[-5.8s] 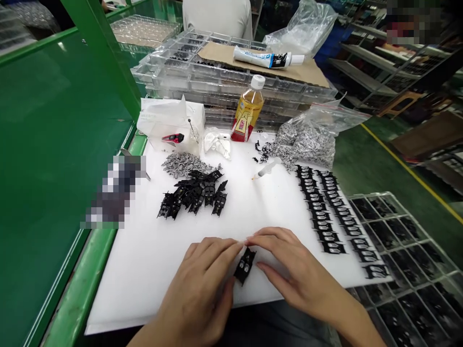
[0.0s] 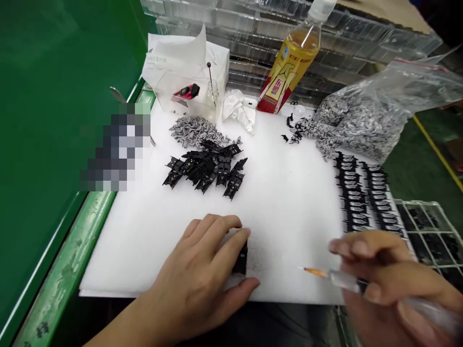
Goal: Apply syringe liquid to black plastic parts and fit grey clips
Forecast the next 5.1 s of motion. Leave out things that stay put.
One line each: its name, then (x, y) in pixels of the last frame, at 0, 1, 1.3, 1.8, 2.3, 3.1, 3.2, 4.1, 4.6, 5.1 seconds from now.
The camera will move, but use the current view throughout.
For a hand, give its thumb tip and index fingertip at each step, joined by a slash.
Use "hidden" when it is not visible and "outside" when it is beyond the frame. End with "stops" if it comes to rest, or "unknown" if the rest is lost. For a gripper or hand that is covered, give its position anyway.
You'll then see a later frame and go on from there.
black plastic part: (241, 256) (245, 264) stops
syringe with orange tip: (376, 292) (340, 286) (327, 288) (321, 288) (325, 292) (328, 301) (328, 302) (343, 314) (341, 318) (318, 316)
left hand: (250, 273)/(252, 236) (244, 276)/(250, 247) (244, 276)/(250, 247) (244, 278)/(250, 248) (245, 277)/(251, 247) (245, 278)/(249, 247) (244, 277)/(249, 248) (252, 283)/(250, 247) (252, 280)/(250, 247) (249, 280)/(249, 247)
right hand: (388, 296)/(366, 301) (415, 284)/(335, 308) (389, 265)/(328, 308) (376, 266)/(319, 308) (378, 276)/(322, 314) (379, 305)/(331, 329) (379, 305)/(329, 329) (405, 333)/(333, 334) (404, 341)/(333, 342) (396, 324)/(319, 339)

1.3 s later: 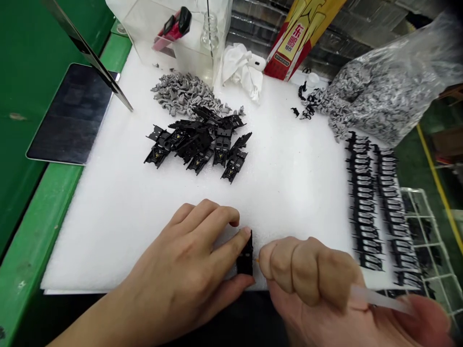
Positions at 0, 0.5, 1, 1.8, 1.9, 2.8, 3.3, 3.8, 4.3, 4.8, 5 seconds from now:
syringe with orange tip: (354, 291) (349, 291) (352, 296) (357, 307) (358, 308) (370, 318) (369, 324) (346, 327) (349, 309) stops
left hand: (245, 268)/(252, 237) (244, 270)/(251, 237) (245, 269)/(252, 236) (245, 269)/(251, 237) (244, 269)/(250, 237) (254, 276)/(252, 236) (253, 273)/(251, 236) (250, 273)/(250, 235) stops
right hand: (451, 268)/(348, 309) (433, 269)/(338, 309) (435, 282)/(340, 315) (443, 323)/(349, 331) (445, 324)/(347, 332) outside/(348, 334) outside/(349, 343) outside/(338, 346) (449, 324)/(338, 323) (435, 331)/(335, 324) (447, 343)/(340, 335)

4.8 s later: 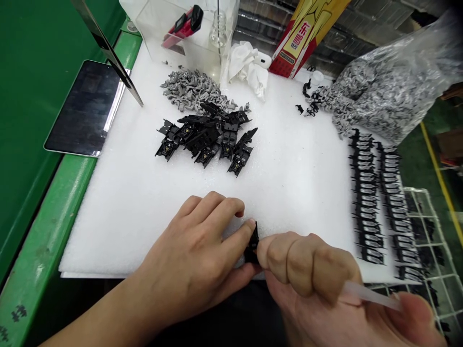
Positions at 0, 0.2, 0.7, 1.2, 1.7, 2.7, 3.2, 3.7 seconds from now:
syringe with orange tip: (347, 288) (350, 290) (353, 294) (354, 296) (357, 299) (358, 306) (355, 308) (343, 136)
right hand: (428, 299)/(336, 304) (439, 310)/(341, 314) (434, 305)/(341, 314) (439, 307)/(341, 319) (446, 309)/(341, 320) (434, 299)/(331, 318) outside/(331, 320) outside/(369, 138)

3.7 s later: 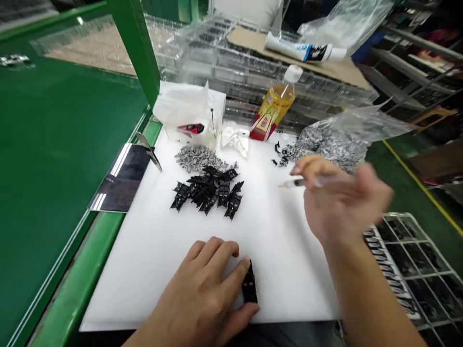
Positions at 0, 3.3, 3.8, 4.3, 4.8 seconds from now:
syringe with orange tip: (311, 182) (287, 173) stops

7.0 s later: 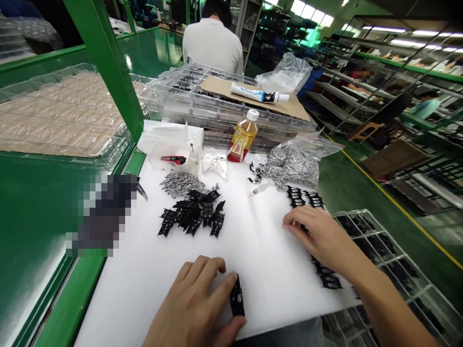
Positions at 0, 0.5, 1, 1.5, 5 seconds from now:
small grey clip: (284, 226) (257, 270) (238, 311) hidden hidden
left hand: (232, 308)/(239, 277) (239, 321)/(240, 282) (239, 317)/(240, 286) (235, 316)/(240, 285) (117, 265)/(106, 237)
right hand: (285, 228)/(284, 233) (263, 268)/(261, 275) (252, 310)/(240, 319) (247, 302)/(238, 312) unknown

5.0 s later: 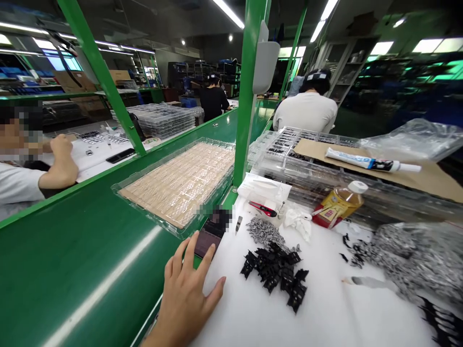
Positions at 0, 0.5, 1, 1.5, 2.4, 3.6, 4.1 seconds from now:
black plastic part: hidden hidden outside outside outside (445, 346) outside
left hand: (216, 274)/(215, 249) (225, 293)/(228, 270) outside outside outside outside unknown

